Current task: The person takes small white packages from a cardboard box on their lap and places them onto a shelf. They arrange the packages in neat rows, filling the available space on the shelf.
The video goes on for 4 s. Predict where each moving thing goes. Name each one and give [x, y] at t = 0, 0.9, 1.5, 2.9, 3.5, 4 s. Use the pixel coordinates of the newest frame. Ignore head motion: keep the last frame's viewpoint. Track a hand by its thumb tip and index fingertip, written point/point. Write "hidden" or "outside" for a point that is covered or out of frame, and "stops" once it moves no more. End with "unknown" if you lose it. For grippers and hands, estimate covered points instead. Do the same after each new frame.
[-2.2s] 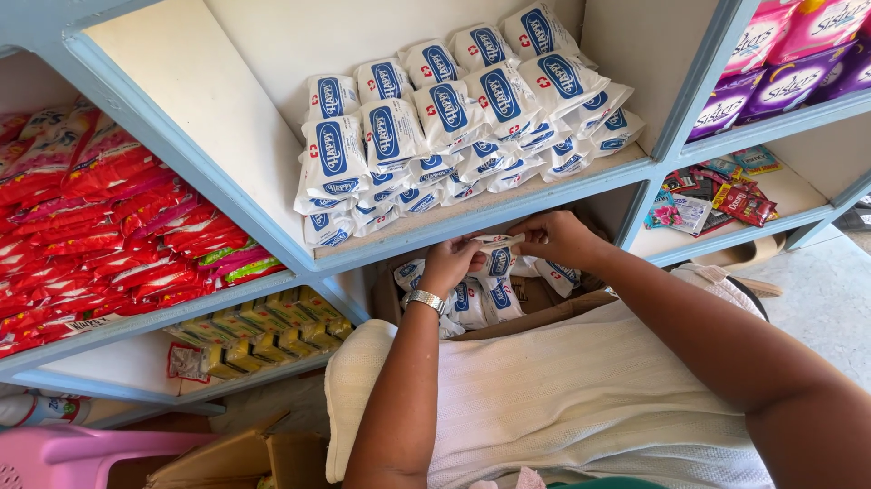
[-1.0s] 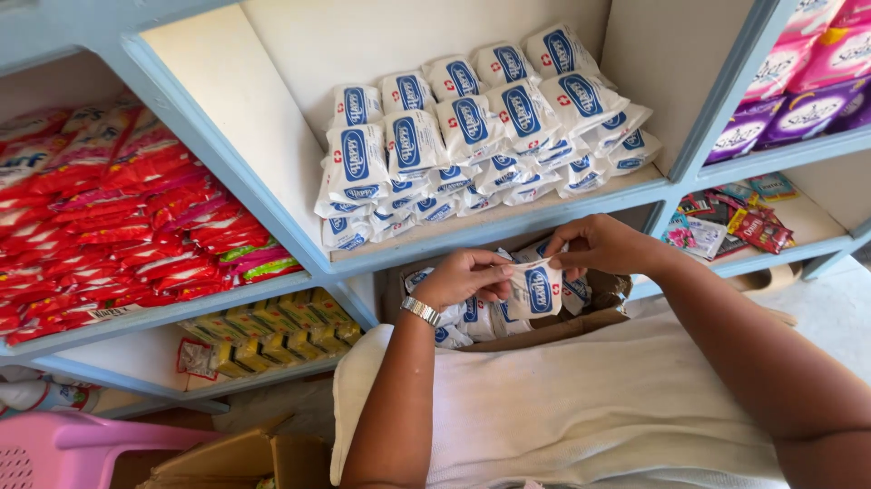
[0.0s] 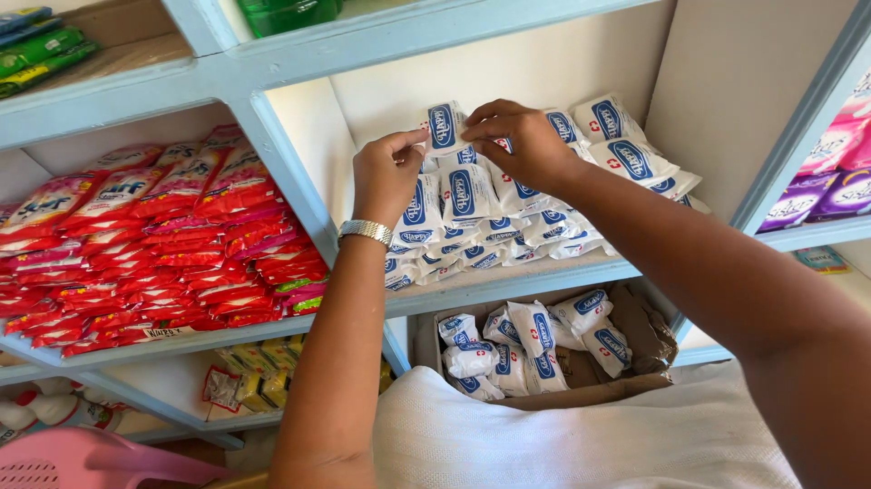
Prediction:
white Happy package with blue logo: [445, 129] [430, 131] [430, 151] stops
white Happy package with blue logo: [532, 329] [532, 329] hidden [532, 328] [543, 335] [554, 349]
left hand: [426, 145]/[430, 132] [411, 157]/[423, 129] [531, 317]/[553, 315] [534, 347]/[517, 322] [539, 356]/[530, 330] [536, 355]/[536, 336]
right hand: [475, 148]/[463, 136] [475, 155]/[454, 134] [566, 363]/[543, 363] [548, 345]/[532, 314] [566, 341]/[551, 324] [576, 343]/[559, 326]

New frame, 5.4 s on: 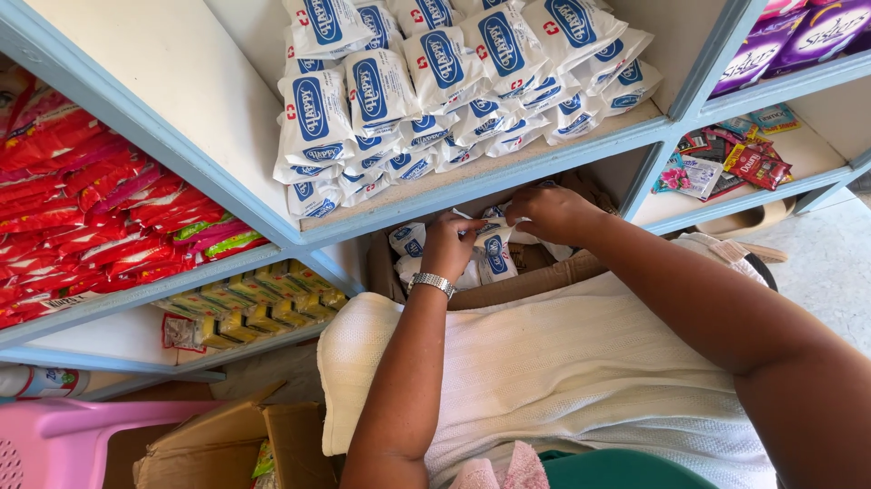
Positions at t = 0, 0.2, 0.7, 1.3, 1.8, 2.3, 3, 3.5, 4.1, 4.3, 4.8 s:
white Happy package with blue logo: [494, 228] [497, 223] [495, 229] [525, 251] [509, 141] outside outside outside hidden hidden hidden
left hand: [473, 231]/[482, 224] [481, 234]/[490, 222] [482, 236]/[490, 228] [494, 236]/[495, 227] [471, 163]/[476, 137] [386, 19]/outside [369, 13]/outside [373, 24]/outside [507, 229]/[526, 215] [505, 268]/[515, 257] [498, 287]/[486, 283]
right hand: [520, 235]/[513, 224] [519, 238]/[520, 228] [520, 234]/[513, 234] [538, 231]/[518, 214] [561, 123]/[544, 107] [467, 8]/outside outside [445, 6]/outside [546, 272]/[515, 262] [547, 284]/[528, 282] [536, 283]/[509, 272]

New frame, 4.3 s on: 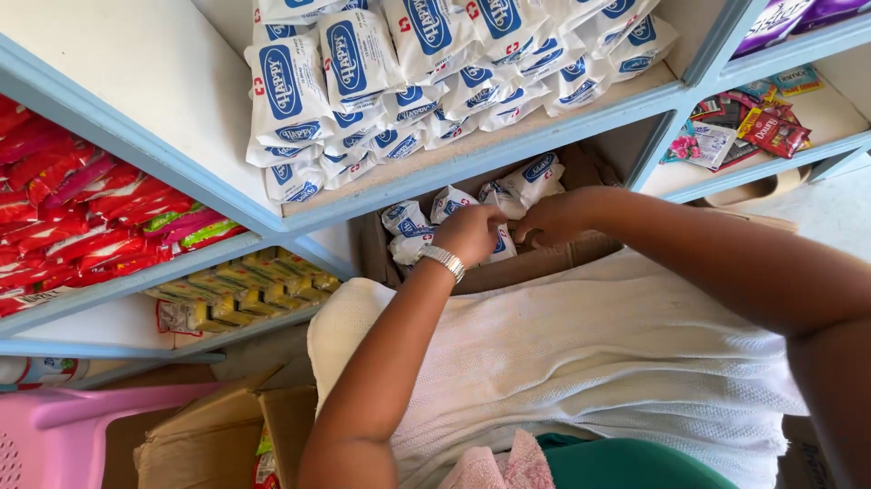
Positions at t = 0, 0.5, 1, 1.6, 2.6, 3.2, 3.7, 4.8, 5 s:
white Happy package with blue logo: [502, 242] [496, 220] [493, 213] [493, 208] [483, 190] [490, 186] [496, 191] stops
left hand: [495, 233]/[506, 221] [493, 252]/[480, 248] [490, 229]/[481, 216] [486, 210]/[478, 207] [471, 168]/[469, 173] [490, 184]/[478, 171] [488, 184]/[479, 176] [491, 193]/[483, 188] [491, 192]/[483, 188]
right hand: [539, 249]/[520, 247] [531, 248]/[504, 236] [520, 227]/[491, 199] [520, 195]/[503, 187] [496, 190]/[507, 133] [503, 190]/[509, 157] [520, 192]/[511, 171] [518, 195]/[518, 179] [518, 186]/[522, 177]

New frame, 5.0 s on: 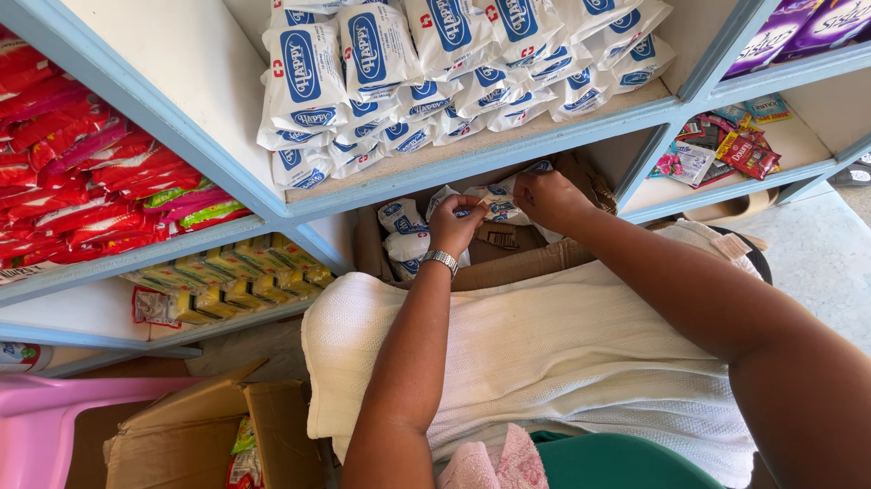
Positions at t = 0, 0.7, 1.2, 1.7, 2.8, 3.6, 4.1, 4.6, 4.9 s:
white Happy package with blue logo: [501, 205] [498, 206] [501, 206] [503, 208] [577, 182] outside outside outside outside
left hand: [486, 207]/[479, 203] [482, 207]/[471, 208] [482, 207]/[474, 204] [483, 205]/[477, 204] [531, 192]/[531, 184] [497, 40]/[477, 1] outside outside outside
right hand: [514, 202]/[519, 194] [518, 202]/[519, 189] [524, 196]/[514, 183] [518, 201]/[516, 188] [613, 161]/[593, 156] [538, 13]/outside outside outside outside

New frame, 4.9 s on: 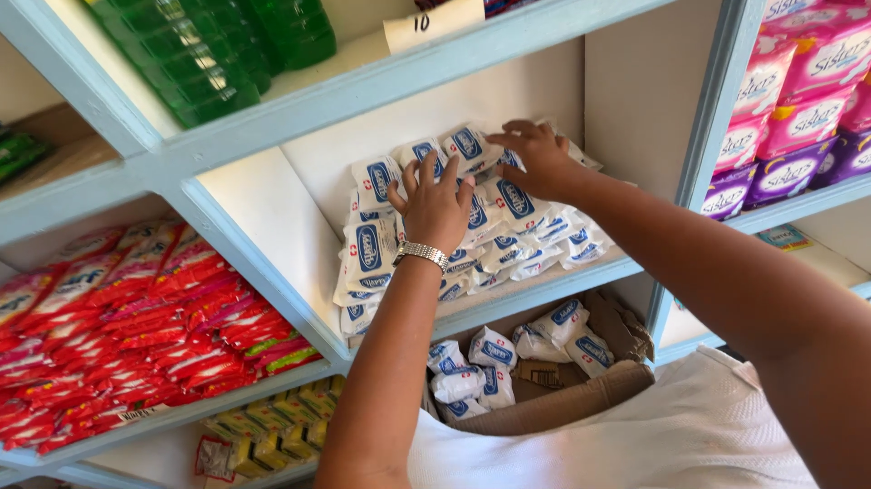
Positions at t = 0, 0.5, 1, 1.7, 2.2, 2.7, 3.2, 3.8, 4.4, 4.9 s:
white Happy package with blue logo: [591, 350] [591, 350] [591, 350] [568, 354] [557, 367] [557, 367] [552, 359] [533, 362] [523, 355] [521, 364]
left hand: [470, 182]/[456, 162] [508, 332]/[522, 328] [544, 368]/[553, 367] [572, 402]/[565, 384] [553, 383]/[545, 370] [551, 374]/[546, 371] [545, 363]/[541, 358] [522, 348]/[517, 346] stops
right hand: [497, 176]/[489, 144] [538, 319]/[519, 317] [580, 377]/[573, 374] [581, 376]/[574, 365] [564, 371]/[555, 368] [564, 374]/[552, 365] [555, 358]/[546, 350] [552, 349]/[537, 343] [547, 344]/[537, 344] [550, 360]/[532, 356]

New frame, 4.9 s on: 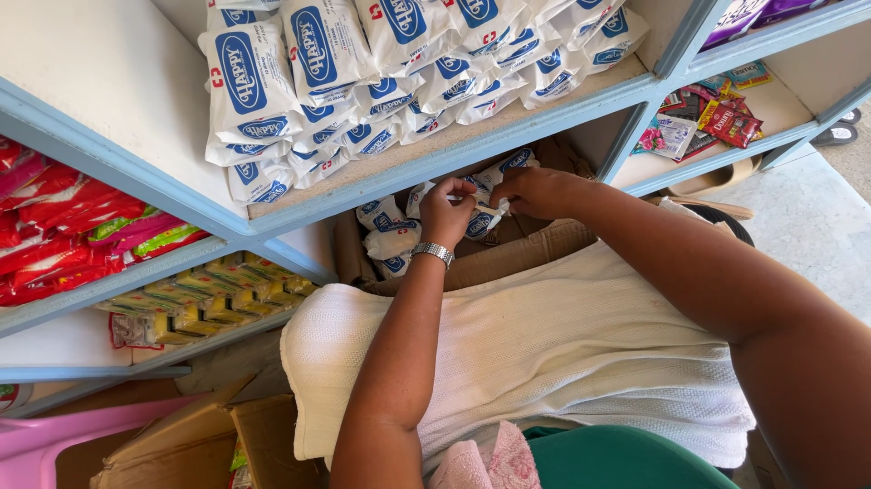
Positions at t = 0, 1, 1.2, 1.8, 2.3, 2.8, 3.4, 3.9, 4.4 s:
white Happy package with blue logo: [483, 217] [484, 214] [487, 204] [497, 210] [491, 206] [483, 206] [487, 210] [524, 216] [576, 132]
left hand: [472, 197]/[472, 191] [471, 187]/[474, 182] [467, 185]/[469, 180] [487, 209]/[489, 200] [484, 196]/[482, 184] [460, 189]/[463, 180] [461, 189]/[462, 191] [489, 211]/[492, 207] [520, 143]/[527, 128]
right hand: [511, 211]/[490, 208] [507, 214]/[492, 206] [506, 206]/[491, 189] [510, 190]/[501, 181] [511, 203]/[497, 195] [513, 203]/[512, 194] [510, 211]/[519, 203] [550, 195]/[535, 188] [637, 116]/[614, 95]

